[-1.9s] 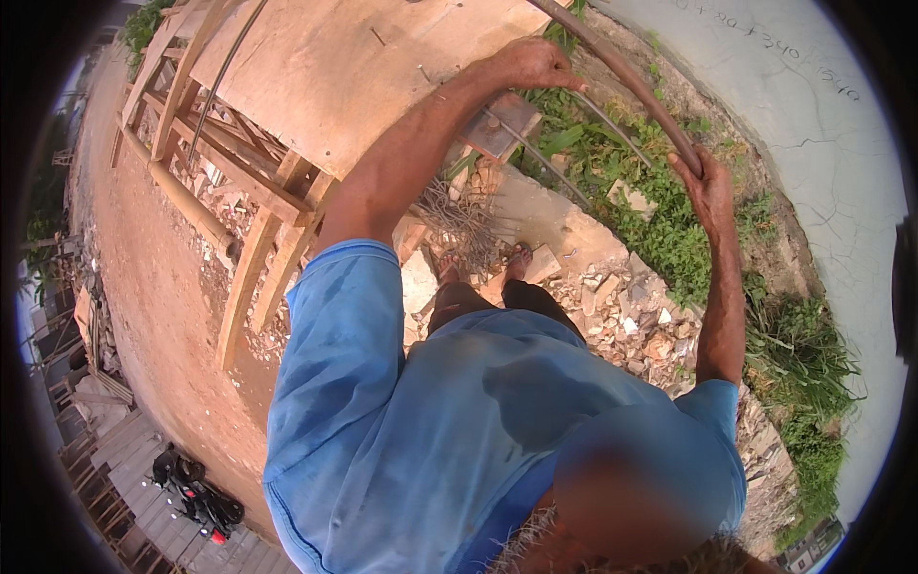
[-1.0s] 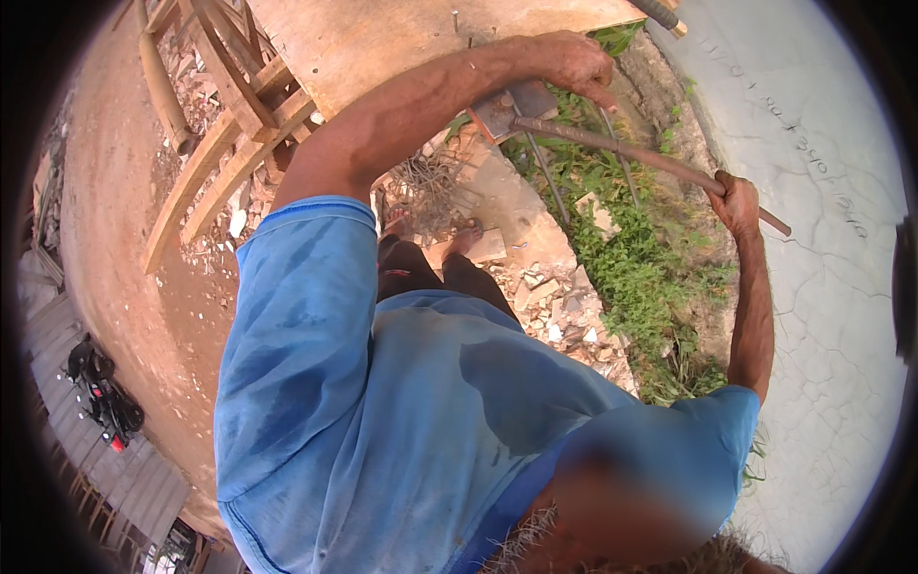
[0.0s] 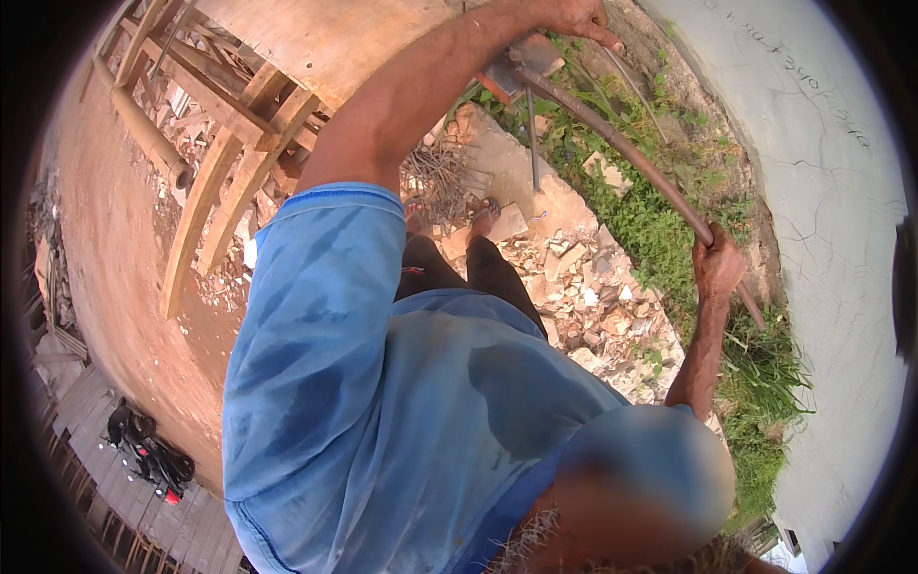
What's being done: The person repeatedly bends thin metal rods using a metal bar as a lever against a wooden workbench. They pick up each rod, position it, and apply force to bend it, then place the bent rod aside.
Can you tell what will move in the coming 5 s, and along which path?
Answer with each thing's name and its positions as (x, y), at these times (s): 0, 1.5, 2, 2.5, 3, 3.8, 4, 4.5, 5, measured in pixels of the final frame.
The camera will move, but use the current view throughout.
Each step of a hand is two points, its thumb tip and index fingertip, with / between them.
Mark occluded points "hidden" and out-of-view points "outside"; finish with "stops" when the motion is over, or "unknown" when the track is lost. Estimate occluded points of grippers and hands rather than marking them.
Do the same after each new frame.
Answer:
rusty metal bending bar: (643, 165) (624, 225) (637, 216) (629, 215) (596, 249) (555, 273) (529, 275) (557, 277) (525, 272)
thin metal rod: (511, 62) (544, 49) (548, 54) (545, 55) (552, 52) (564, 50) (561, 45) (549, 52) (542, 42)
left hand: (608, 41)/(594, 31) (629, 47)/(627, 30) (634, 50)/(636, 34) (632, 50)/(629, 26) (636, 49)/(639, 35) (645, 41)/(645, 21) (645, 40)/(641, 24) (634, 53)/(620, 35) (624, 43)/(627, 32)
right hand: (703, 224)/(708, 233) (632, 293)/(639, 315) (652, 284)/(655, 308) (644, 277)/(647, 303) (590, 309)/(590, 337) (533, 316)/(541, 347) (505, 319)/(506, 352) (544, 324)/(546, 355) (501, 319)/(504, 346)

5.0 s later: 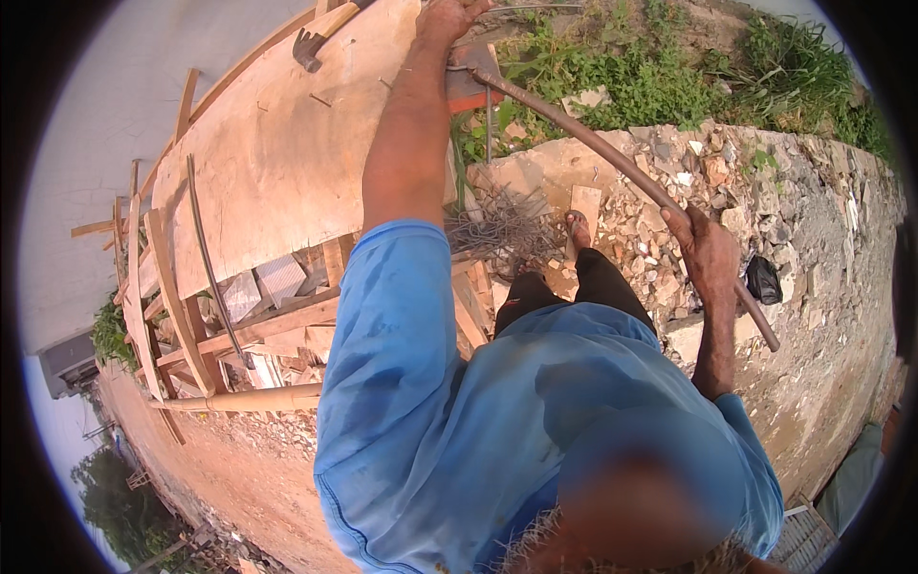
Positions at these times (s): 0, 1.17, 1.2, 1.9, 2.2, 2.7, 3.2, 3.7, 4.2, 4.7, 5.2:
rusty metal bending bar: (638, 175) outside outside (490, 49) (466, 40) (468, 31) (571, 23) (551, 14) (537, 14) (547, 16) (604, 70)
thin metal rod: (455, 67) outside outside (442, 61) (433, 77) (448, 90) (454, 94) (456, 94) (455, 99) (450, 96) (453, 89)
left hand: (484, 8)/(473, 4) outside outside outside/(457, 3) (465, 10)/(447, 28) (476, 25)/(461, 34) (475, 18)/(461, 32) (474, 19)/(460, 32) (472, 24)/(458, 33) (469, 21)/(459, 28) (468, 10)/(459, 15)
right hand: (665, 214)/(687, 235) outside outside (557, 59)/(558, 57) (532, 63)/(548, 66) (546, 61)/(555, 57) (633, 17)/(644, 12) outside outside outside (660, 71)/(663, 71)

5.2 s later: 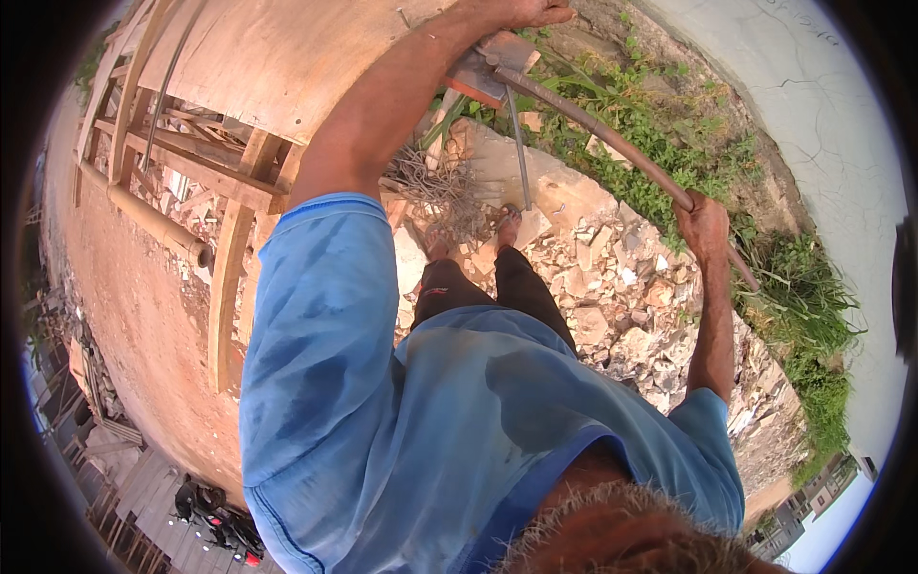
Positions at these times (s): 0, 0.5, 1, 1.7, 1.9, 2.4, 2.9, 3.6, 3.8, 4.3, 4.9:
rusty metal bending bar: (634, 155) (633, 147) (618, 154) (621, 227) (618, 224) (585, 253) (564, 255) (639, 183) (633, 190) (626, 197) (611, 224)
thin metal rod: (485, 57) (486, 52) (490, 50) (523, 41) (532, 42) (531, 38) (518, 40) (473, 46) (457, 9) (510, 167) hidden
left hand: (569, 7)/(558, 3) (568, 10)/(557, 5) (569, 14)/(555, 12) (591, 14)/(587, 2) (600, 12)/outside (597, 4)/outside (587, 9)/outside outside outside (503, 182)/(498, 176) (529, 261)/(527, 246)
right hand: (679, 203)/(682, 204) (677, 187)/(678, 186) (659, 209)/(660, 213) (628, 289)/(631, 289) (625, 291)/(627, 289) (578, 310)/(583, 315) (560, 314)/(563, 320) (607, 234)/(605, 239) (607, 224)/(605, 227) (612, 226)/(619, 248) (601, 246)/(608, 261)

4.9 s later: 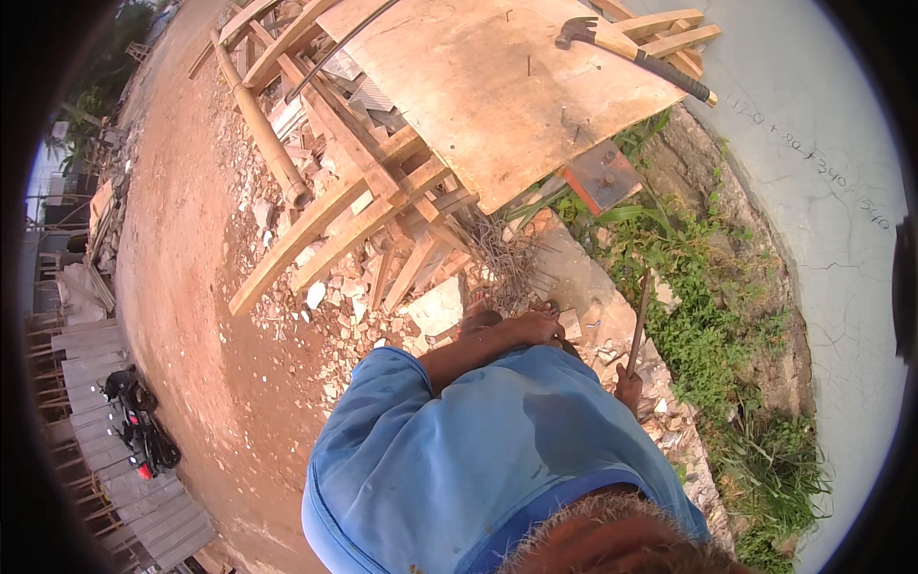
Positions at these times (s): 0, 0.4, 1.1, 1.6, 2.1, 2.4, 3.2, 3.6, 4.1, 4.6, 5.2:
rusty metal bending bar: (635, 349) (598, 345) (615, 365) (681, 355) (703, 220) (688, 235) (679, 227) (700, 253) (715, 263) (711, 222) (709, 237)
thin metal rod: hidden hidden (385, 9) (371, 11) (609, 184) (619, 176) (615, 182) (629, 221) (630, 223) (625, 219) (617, 215)
left hand: (558, 349)/(561, 337) (447, 118)/(461, 117) (339, 50)/(333, 52) (331, 43)/(327, 42) (532, 130)/(535, 116) (577, 124)/(577, 106) (588, 155)/(577, 119) (590, 150)/(579, 117) (591, 148)/(580, 114) (589, 147)/(576, 114) (600, 218)/(590, 201)
right hand: (619, 365)/(620, 380) (608, 373)/(612, 380) (583, 383)/(585, 392) (647, 365)/(640, 374) (687, 270)/(699, 269) (676, 287)/(681, 284) (668, 289)/(670, 288) (687, 308)/(693, 307) (719, 281)/(734, 275) (730, 235)/(736, 227) (724, 249)/(731, 249)

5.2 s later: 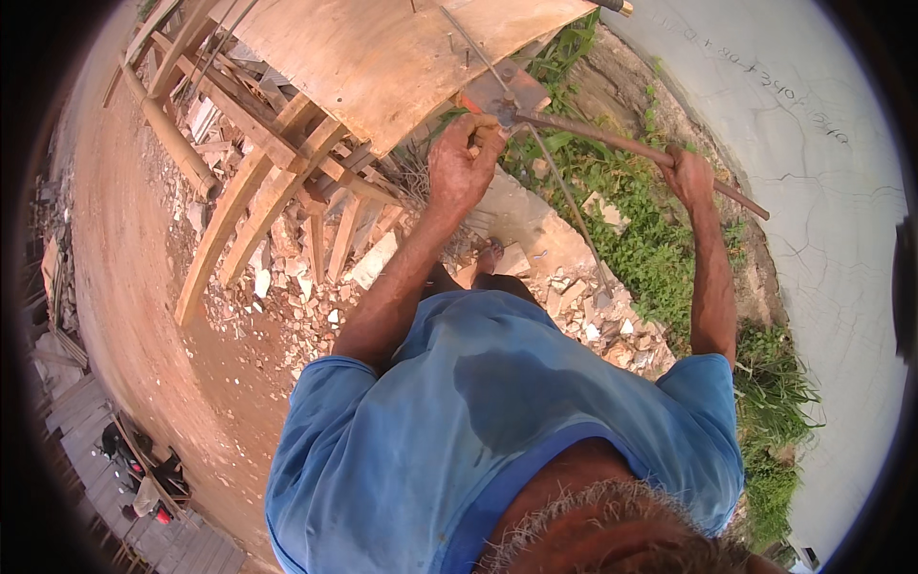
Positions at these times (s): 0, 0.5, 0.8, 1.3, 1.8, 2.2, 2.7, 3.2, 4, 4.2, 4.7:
rusty metal bending bar: (643, 149) (634, 197) (603, 251) (556, 296) (516, 301) (506, 312) (475, 307) (550, 244) (691, 170) (625, 126) (578, 107)
thin metal rod: (538, 139) (524, 130) (501, 130) (486, 124) (473, 129) (486, 125) (487, 121) (523, 113) (528, 23) (519, 49) (490, 68)
left hand: (508, 140)/(496, 126) (526, 268)/(528, 290) (447, 242)/(446, 261) (406, 198)/(414, 213) (399, 164)/(393, 173) (395, 162)/(388, 169) (389, 145)/(380, 153) (412, 204)/(403, 211) (425, 67)/(433, 45) (423, 96)/(418, 88) (419, 115)/(409, 115)
right hand: (661, 160)/(668, 159) (642, 224)/(650, 222) (591, 274)/(611, 273) (544, 312)/(556, 335) (505, 305)/(521, 321) (495, 310)/(508, 321) (463, 305)/(477, 317) (492, 272)/(496, 279) (562, 201)/(550, 189) (571, 156)/(573, 155) (556, 137)/(561, 147)

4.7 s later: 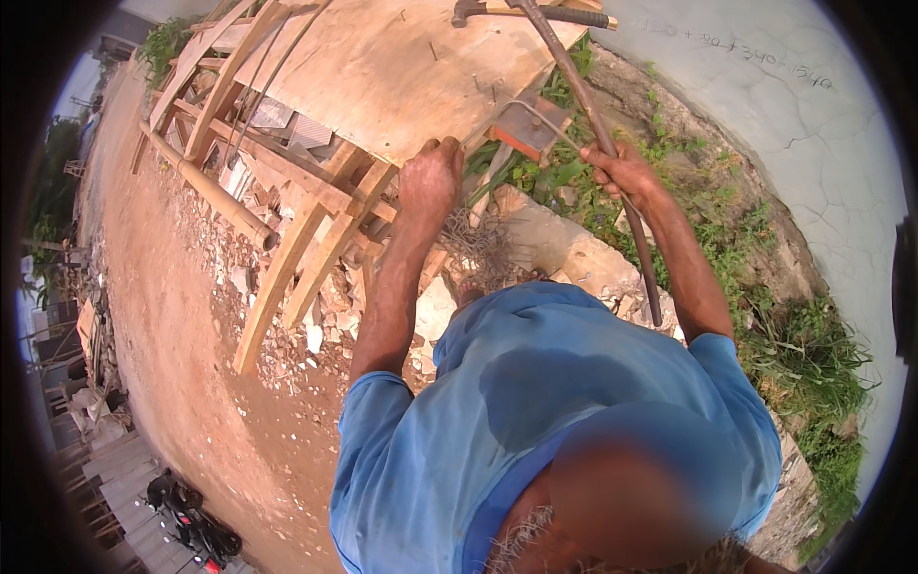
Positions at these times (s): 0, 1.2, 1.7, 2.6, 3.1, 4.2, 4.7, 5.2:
rusty metal bending bar: (595, 122) (581, 104) (576, 116) (662, 176) (655, 140) (657, 156) (665, 154) (659, 219)
thin metal rod: (514, 100) (493, 79) (496, 95) (503, 99) (498, 97) (503, 98) stops
left hand: (461, 150)/(452, 153) (438, 129)/(431, 123) (482, 105)/(478, 97) (488, 104)/(485, 99) (488, 102)/(484, 96) stops
right hand: (582, 152)/(589, 161) (563, 128)/(570, 134) (561, 144)/(569, 154) (691, 200)/(698, 193) (689, 142)/(691, 133) (686, 153)/(693, 152) (689, 152)/(699, 155) (681, 240)/(686, 235)

